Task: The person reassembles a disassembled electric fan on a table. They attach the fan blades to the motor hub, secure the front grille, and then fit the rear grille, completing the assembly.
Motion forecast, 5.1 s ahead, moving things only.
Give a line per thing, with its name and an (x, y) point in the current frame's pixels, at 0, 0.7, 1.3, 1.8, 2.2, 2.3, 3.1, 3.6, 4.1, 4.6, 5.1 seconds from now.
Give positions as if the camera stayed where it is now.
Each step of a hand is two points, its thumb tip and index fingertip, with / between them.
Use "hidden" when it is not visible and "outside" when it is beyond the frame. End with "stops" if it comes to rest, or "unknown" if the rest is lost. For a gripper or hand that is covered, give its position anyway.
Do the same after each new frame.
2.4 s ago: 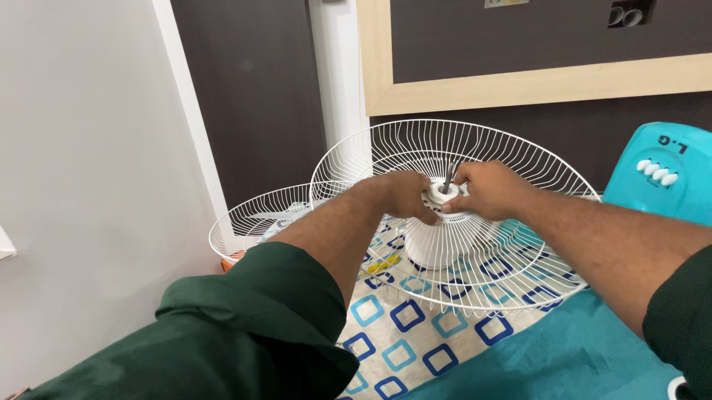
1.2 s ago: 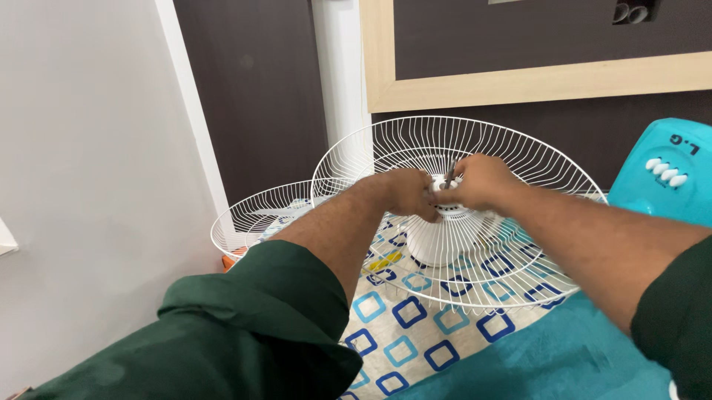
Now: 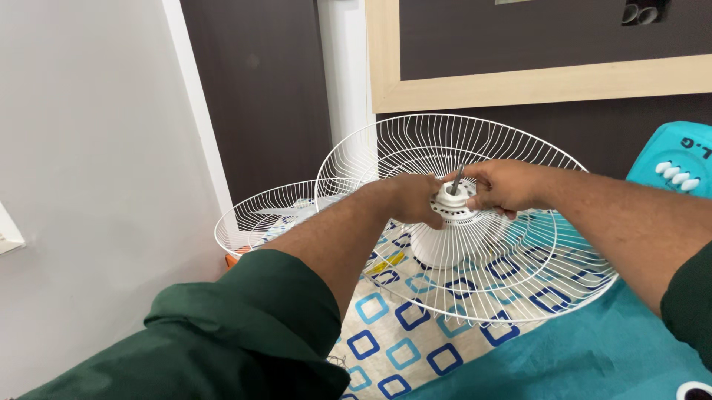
translucent fan blade: (295, 217) (295, 217) (304, 219) (310, 220) (305, 221) (301, 209) (436, 129) (455, 141) (454, 143) (453, 142) (450, 152)
left hand: (442, 232)/(440, 202) (447, 224)/(434, 170) (385, 126)/(383, 118) (313, 230)/(287, 230) (320, 244)/(296, 240) (313, 225)/(292, 227) (400, 128)/(395, 138) (421, 133)/(413, 142) (423, 140)/(411, 145) (425, 144)/(407, 150) (430, 174)/(403, 178)
right hand: (466, 207)/(450, 179) (442, 194)/(473, 205) (443, 206)/(465, 197) (448, 203)/(470, 206) (447, 200)/(472, 213) (447, 201)/(471, 212) (464, 224)/(474, 201) (464, 229)/(471, 202) (465, 233)/(470, 201) (462, 228)/(471, 200) (467, 174)/(476, 163)

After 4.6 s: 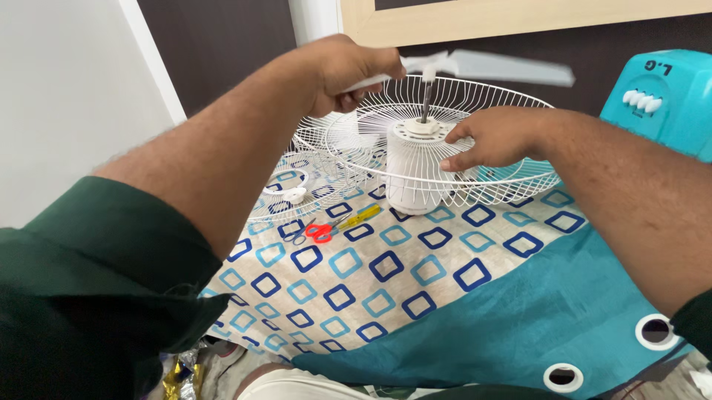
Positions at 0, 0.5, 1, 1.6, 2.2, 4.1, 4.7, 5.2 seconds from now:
translucent fan blade: (431, 64) (429, 80) (419, 97) (430, 97) (428, 86) (441, 104) stops
white blade cap knob: (295, 196) (295, 196) (295, 196) (295, 196) (295, 196) hidden (476, 60) (478, 75)
left hand: (402, 74)/(382, 84) (409, 111)/(380, 117) (351, 96)/(314, 82) (295, 111)/(317, 115) (294, 106)/(323, 106) (346, 41)/(346, 55) (451, 80)/(437, 46) (438, 109)/(413, 104)
right hand: (445, 169)/(455, 139) (450, 109)/(461, 96) (440, 108)/(434, 92) outside/(443, 40) (426, 101)/(429, 79) (462, 58)/(483, 61) (466, 68)/(471, 48) (467, 92)/(473, 74)

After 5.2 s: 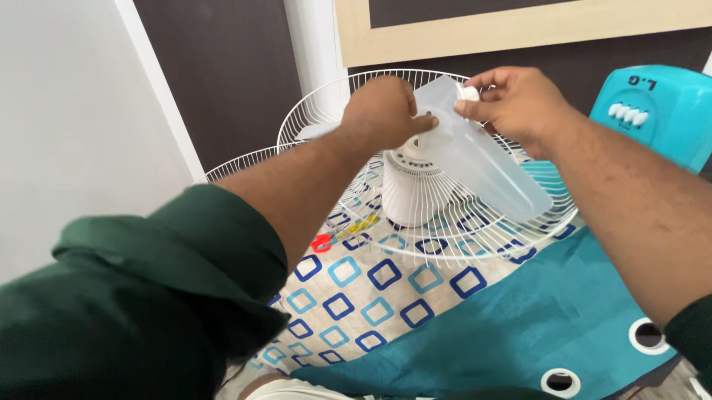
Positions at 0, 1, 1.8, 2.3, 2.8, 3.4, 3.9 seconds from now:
white blade cap knob: (468, 96) (434, 111) (433, 111) (434, 111) (433, 106) (434, 108) (433, 116)
left hand: (430, 127)/(406, 122) (453, 147)/(421, 121) (448, 149)/(422, 114) (449, 153)/(426, 109) (451, 154)/(412, 96) stops
right hand: (459, 110)/(465, 92) (440, 123)/(434, 100) (438, 122)/(422, 100) (439, 121)/(428, 93) (424, 120)/(456, 92) (430, 121)/(436, 104) (434, 116)/(446, 110)

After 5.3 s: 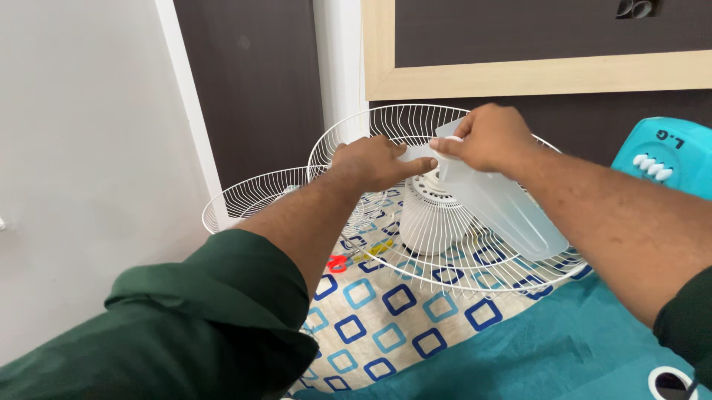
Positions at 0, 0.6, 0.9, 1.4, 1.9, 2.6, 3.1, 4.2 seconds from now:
left hand: (436, 165)/(402, 153) (432, 163)/(399, 161) (432, 161)/(399, 159) (433, 159)/(400, 154) (442, 161)/(415, 166) (430, 172)/(422, 184) stops
right hand: (444, 150)/(466, 139) (447, 151)/(455, 141) (439, 145)/(443, 124) (439, 138)/(453, 129) (445, 150)/(447, 136) (450, 153)/(436, 139) (452, 148)/(435, 141) (435, 129)/(460, 137)

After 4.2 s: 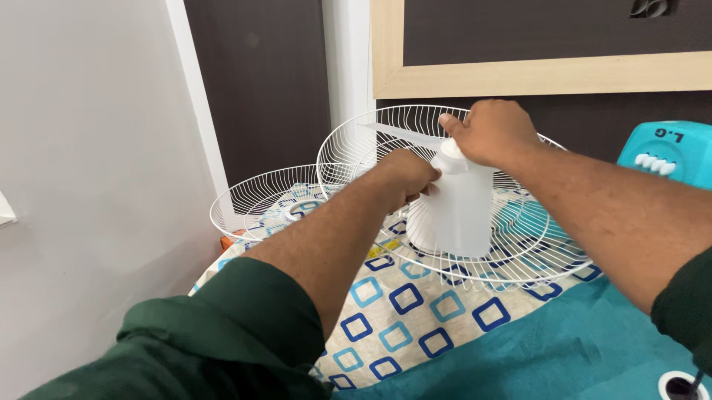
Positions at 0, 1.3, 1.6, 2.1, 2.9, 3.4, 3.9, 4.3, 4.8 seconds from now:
translucent fan blade: (452, 164) (441, 162) (443, 154) (456, 143) (451, 147) stops
white blade cap knob: (452, 149) (448, 151) (449, 144) (454, 131) stops
left hand: (439, 172)/(433, 185) (435, 202)/(409, 173) (425, 193)/(412, 153) (356, 156)/(341, 155) (348, 151)/(363, 153) (344, 152)/(359, 152) (347, 136)/(361, 137) (342, 145)/(359, 151) (334, 133)/(358, 146)
right hand: (443, 130)/(468, 138) (444, 140)/(464, 140) (444, 141)/(465, 135) (452, 128)/(463, 122) (610, 169)/(618, 179) (653, 198)/(706, 202) (656, 197)/(690, 198) (638, 196)/(697, 175) (642, 201)/(697, 191)

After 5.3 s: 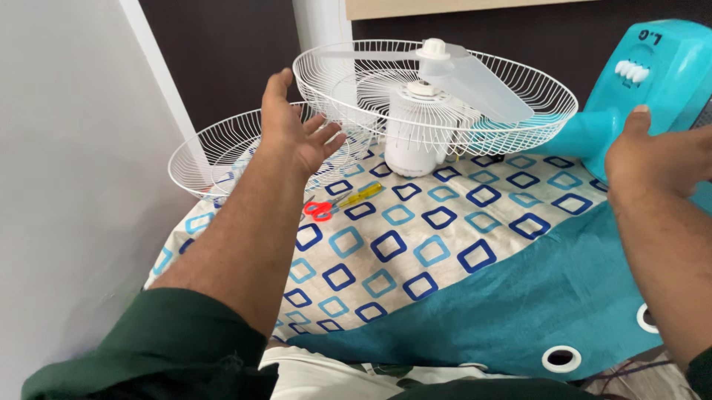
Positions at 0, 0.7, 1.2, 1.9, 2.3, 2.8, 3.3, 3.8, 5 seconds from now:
white wire front grille: (254, 156) (274, 162) (275, 158) outside outside outside outside outside (434, 41)
left hand: (287, 73)/(296, 109) (208, 166)/(176, 179) (217, 181)/(226, 184) (63, 31)/(49, 75) outside/(187, 4) outside/(212, 31) outside/(299, 30) (324, 29)/(308, 65) (324, 59)/(313, 86)
right hand: (640, 121)/outside (435, 54)/(447, 52) (368, 115)/(376, 106) (334, 104)/outside outside outside outside/(582, 6) (594, 47)/(566, 75) (580, 78)/(558, 108)

